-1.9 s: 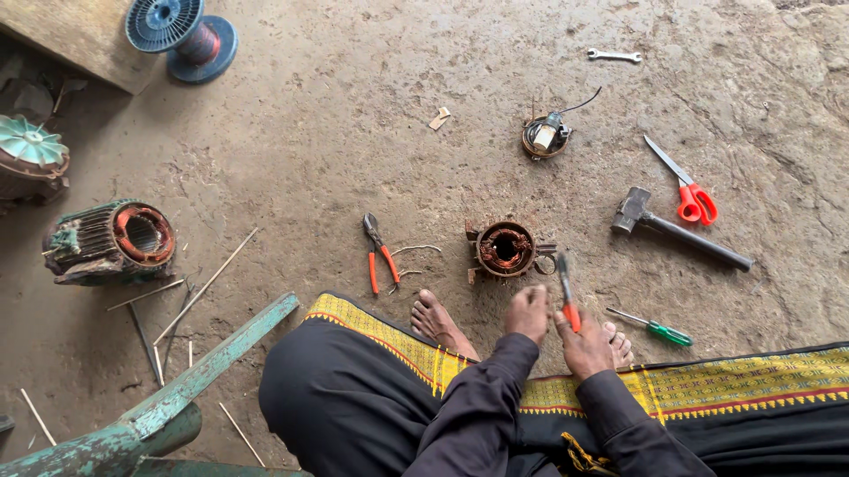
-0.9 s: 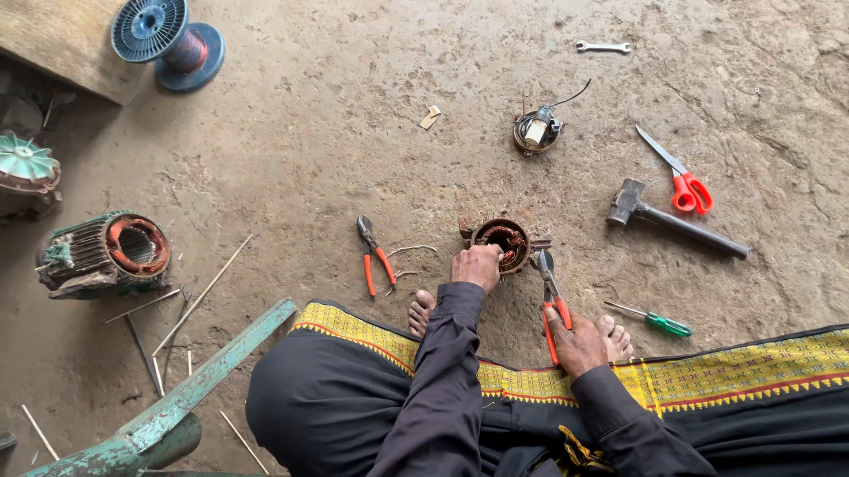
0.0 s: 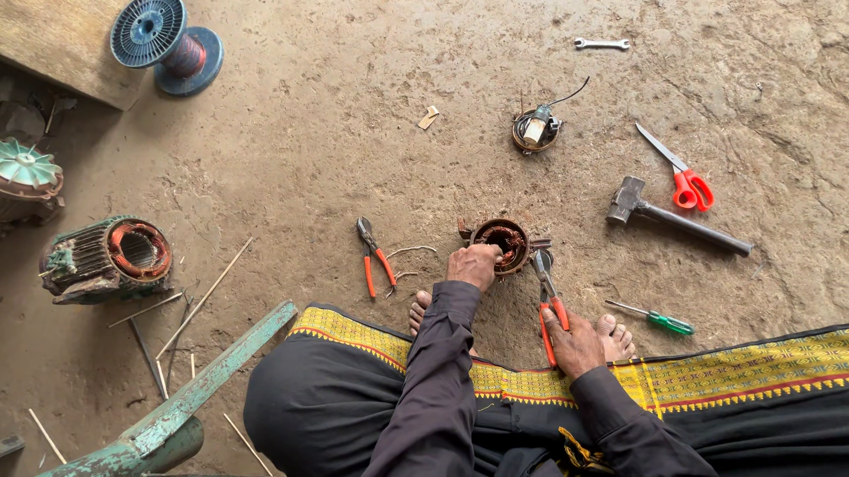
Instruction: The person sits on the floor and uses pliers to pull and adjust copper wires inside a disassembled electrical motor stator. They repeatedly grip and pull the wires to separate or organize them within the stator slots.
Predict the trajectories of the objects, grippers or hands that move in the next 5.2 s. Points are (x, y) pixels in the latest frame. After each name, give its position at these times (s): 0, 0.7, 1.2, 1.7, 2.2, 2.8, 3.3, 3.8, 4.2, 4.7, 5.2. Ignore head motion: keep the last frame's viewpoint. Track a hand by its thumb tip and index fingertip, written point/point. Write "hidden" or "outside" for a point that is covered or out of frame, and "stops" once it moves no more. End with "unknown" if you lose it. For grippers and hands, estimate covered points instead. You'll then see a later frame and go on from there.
large orange-handled cutting pliers: (549, 302) (549, 302) (546, 298) (536, 281) (533, 270) (533, 264) (532, 260) (536, 273) (533, 268) (533, 270) (585, 297)
left hand: (498, 254)/(498, 252) (492, 245)/(491, 252) (486, 239)/(489, 242) (524, 289)/(527, 292) (521, 283)/(524, 290) (522, 272)/(528, 281) (518, 266)/(533, 271) (527, 266)/(531, 274) (546, 271)/(532, 277) (547, 276)/(540, 280) (508, 251)/(496, 229)
right hand: (546, 311)/(552, 318) (546, 312)/(548, 323) (543, 309)/(542, 313) (539, 300)/(536, 293) (534, 289)/(535, 285) (534, 276)/(533, 276) (529, 266)/(526, 266) (534, 292)/(540, 294) (537, 288)/(539, 305) (543, 289)/(542, 308) (584, 314)/(573, 319)

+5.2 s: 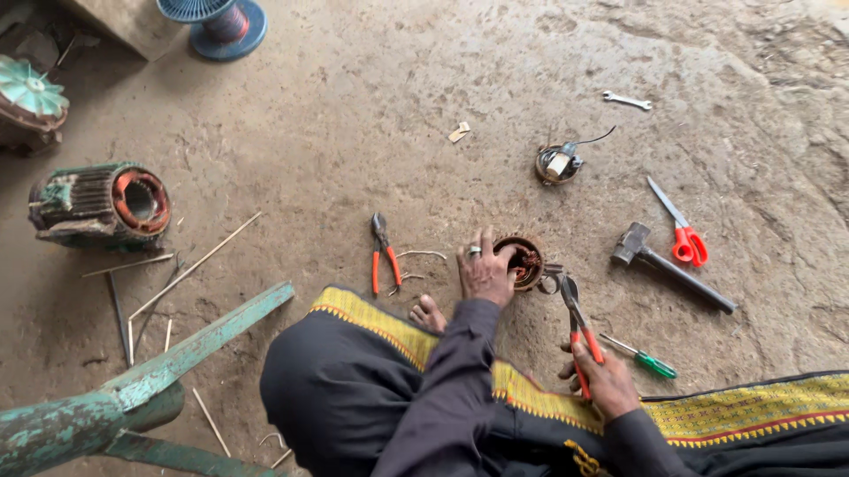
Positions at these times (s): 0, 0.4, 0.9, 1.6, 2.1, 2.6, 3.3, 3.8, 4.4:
large orange-handled cutting pliers: (578, 330) (573, 334) (564, 337) (563, 337) (566, 335) (556, 335) (550, 329) (554, 335) (551, 337)
left hand: (513, 274)/(504, 251) (509, 276)/(502, 273) (476, 263)/(472, 248) (535, 299)/(504, 267) (515, 296)/(511, 257) (502, 305)/(492, 258) (504, 267)/(502, 272) (492, 257)/(493, 259) (492, 272)/(493, 275)
right hand: (576, 346)/(564, 350) (569, 349)/(558, 353) (562, 352)/(550, 353) (559, 351)/(549, 367) (563, 349)/(550, 350) (556, 347)/(542, 350) (549, 342)/(547, 368) (553, 351)/(548, 367) (550, 351)/(541, 366)

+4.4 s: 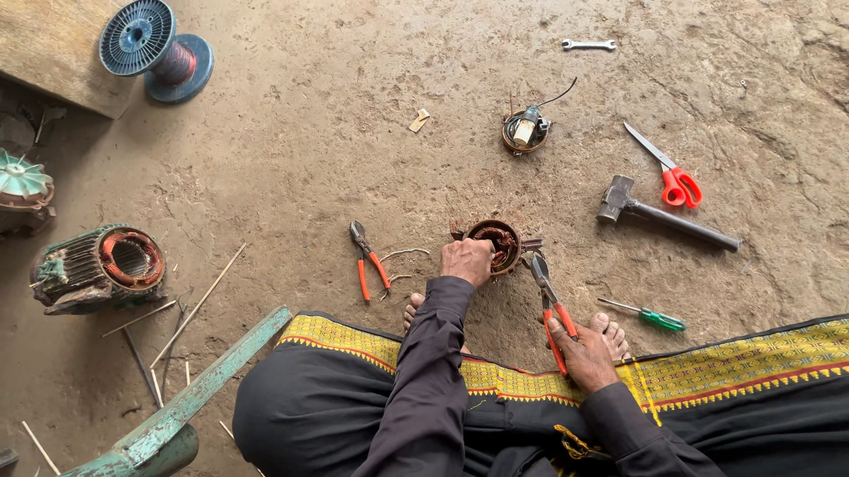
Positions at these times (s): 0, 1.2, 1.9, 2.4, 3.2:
left hand: (482, 252)/(485, 255) (479, 244)/(479, 245) (481, 249)/(484, 248) (487, 250)/(488, 248) (466, 237)/(468, 242)
right hand: (551, 322)/(549, 338) (551, 322)/(549, 337) (551, 327)/(550, 347) (552, 328)/(550, 349) (549, 325)/(548, 311)

